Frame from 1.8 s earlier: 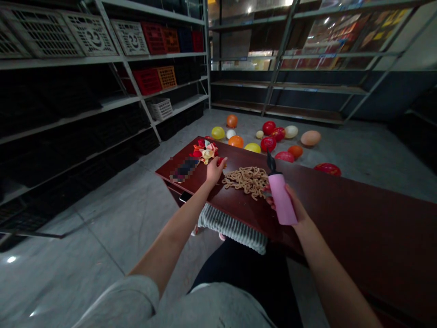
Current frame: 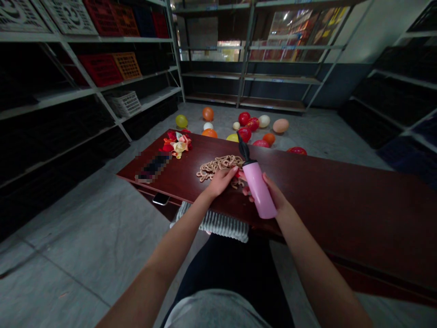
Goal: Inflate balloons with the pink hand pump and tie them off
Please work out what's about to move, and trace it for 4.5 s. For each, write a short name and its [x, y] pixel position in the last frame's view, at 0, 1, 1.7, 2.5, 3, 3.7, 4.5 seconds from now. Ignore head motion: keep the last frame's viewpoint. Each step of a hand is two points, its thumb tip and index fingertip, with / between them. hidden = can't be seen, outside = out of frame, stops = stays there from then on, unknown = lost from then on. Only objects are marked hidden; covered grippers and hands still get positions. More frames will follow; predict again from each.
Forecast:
pink hand pump: [257, 183] [251, 199] [251, 198] [241, 198] [236, 171] [253, 164] [250, 163]
red balloon with gold print: [241, 174] [201, 160] [208, 158] [208, 156] [189, 127] [200, 130] [177, 126]
left hand: [238, 168]/[238, 180] [204, 153]/[208, 153] [216, 154]/[221, 160] [217, 146]/[225, 151] [207, 127]/[204, 131] [218, 131]/[221, 139] [198, 125]/[199, 132]
right hand: [259, 173]/[241, 178] [247, 185]/[232, 194] [248, 185]/[232, 191] [232, 193]/[229, 191] [236, 183]/[239, 172] [257, 173]/[262, 166] [256, 172]/[259, 165]

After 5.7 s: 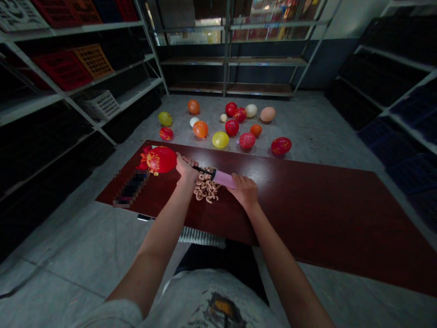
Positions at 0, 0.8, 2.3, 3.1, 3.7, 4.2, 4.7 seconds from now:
red balloon with gold print: [161, 159] [160, 146] [150, 142] [149, 146] [130, 143] [156, 150] [132, 146]
left hand: [178, 150]/[185, 163] [178, 143]/[180, 153] [176, 138]/[177, 151] [174, 144]/[173, 151] [159, 136]/[162, 149] [186, 146]/[187, 158] [163, 139]/[162, 148]
right hand: [230, 185]/[232, 175] [237, 185]/[243, 179] [222, 190]/[231, 181] [226, 191]/[233, 177] [231, 187]/[237, 173] [226, 186]/[234, 172] [235, 187]/[242, 173]

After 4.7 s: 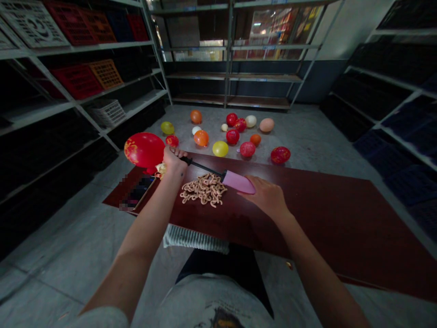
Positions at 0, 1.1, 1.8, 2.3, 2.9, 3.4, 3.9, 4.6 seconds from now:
pink hand pump: [234, 180] [230, 187] [228, 186] [235, 185] [226, 188] [232, 186] [239, 185] [230, 186]
red balloon with gold print: [145, 150] [179, 160] [129, 150] [181, 158] [152, 174] [112, 161] [183, 157] [110, 160]
left hand: [173, 145]/[172, 153] [198, 157]/[204, 172] [160, 148]/[167, 165] [197, 154]/[209, 173] [180, 165]/[186, 179] [154, 152]/[166, 173] [205, 155]/[216, 174] [152, 150]/[162, 172]
right hand: [239, 191]/[246, 178] [231, 194]/[239, 186] [232, 192]/[237, 183] [236, 190]/[241, 183] [233, 193]/[236, 185] [235, 190]/[239, 184] [238, 188]/[243, 183] [235, 191]/[239, 184]

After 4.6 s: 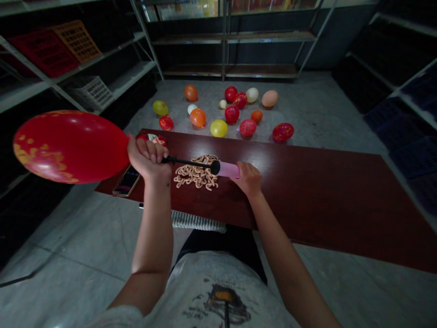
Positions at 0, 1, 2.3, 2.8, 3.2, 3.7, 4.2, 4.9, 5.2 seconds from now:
pink hand pump: [225, 169] [228, 168] [237, 165] [226, 169] [226, 169] [238, 163] [231, 167] [231, 169] [237, 166]
red balloon with gold print: [72, 147] [154, 142] [161, 117] [125, 140] [55, 125] [125, 71] [154, 124] [59, 106] [100, 79]
left hand: [128, 132]/[144, 157] [186, 137]/[197, 158] [198, 123]/[210, 146] [166, 135]/[176, 155] [124, 118]/[144, 147] [185, 100]/[199, 127] [187, 127]/[199, 146] [128, 106]/[148, 138] [161, 89]/[179, 126]

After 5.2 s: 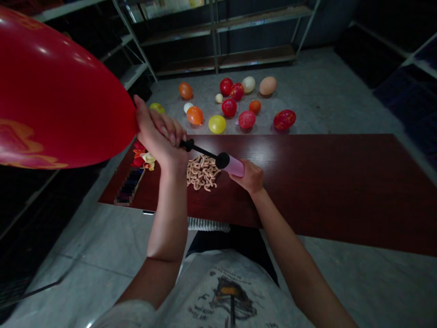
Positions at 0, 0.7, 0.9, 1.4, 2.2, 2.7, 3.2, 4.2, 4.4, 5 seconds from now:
pink hand pump: [231, 165] [224, 166] [222, 168] [224, 167] [231, 164] [208, 180] [221, 191] [212, 183] [216, 180] [219, 172]
red balloon with gold print: [58, 96] [128, 138] [109, 143] [29, 127] [138, 118] [131, 163] [88, 185] [121, 155] [114, 148] [25, 131]
left hand: [133, 96]/[159, 133] [174, 133]/[184, 153] [156, 137]/[167, 155] [104, 117]/[133, 148] [190, 126]/[203, 148] [168, 153]/[171, 167] [135, 165]/[137, 180] [166, 147]/[170, 166] [163, 142]/[167, 161] [116, 119]/[133, 145]
right hand: [230, 171]/[237, 162] [228, 171]/[235, 164] [228, 172]/[234, 165] [230, 171]/[235, 163] [231, 171]/[238, 162] [212, 192]/[211, 173] [235, 202]/[229, 182] [214, 194]/[214, 179] [220, 191]/[220, 176] [221, 181]/[225, 166]

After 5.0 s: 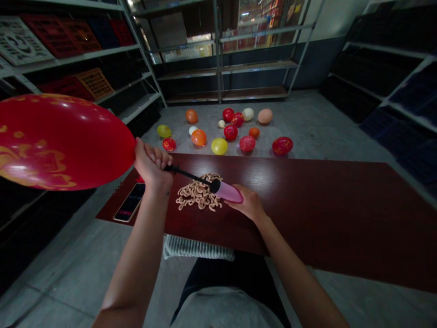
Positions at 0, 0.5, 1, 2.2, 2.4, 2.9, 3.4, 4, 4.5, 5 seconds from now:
pink hand pump: [225, 190] [235, 186] [230, 182] [211, 160] [201, 151] [206, 150] [226, 148] [208, 146] [213, 148] [228, 144]
red balloon with gold print: [63, 142] [159, 139] [157, 130] [136, 134] [129, 146] [127, 143] [87, 150] [122, 140] [115, 148] [94, 154]
left hand: [138, 137]/[149, 160] [204, 143]/[212, 166] [201, 138]/[205, 157] [165, 123]/[169, 141] [158, 127]/[161, 141] [160, 129]/[164, 142] [126, 126]/[136, 144] [149, 130]/[169, 141] [149, 127]/[166, 140] [116, 129]/[125, 147]
right hand: [226, 200]/[230, 186] [230, 195]/[235, 185] [231, 192]/[236, 176] [210, 168]/[217, 148] [204, 163]/[203, 143] [214, 157]/[214, 149] unknown

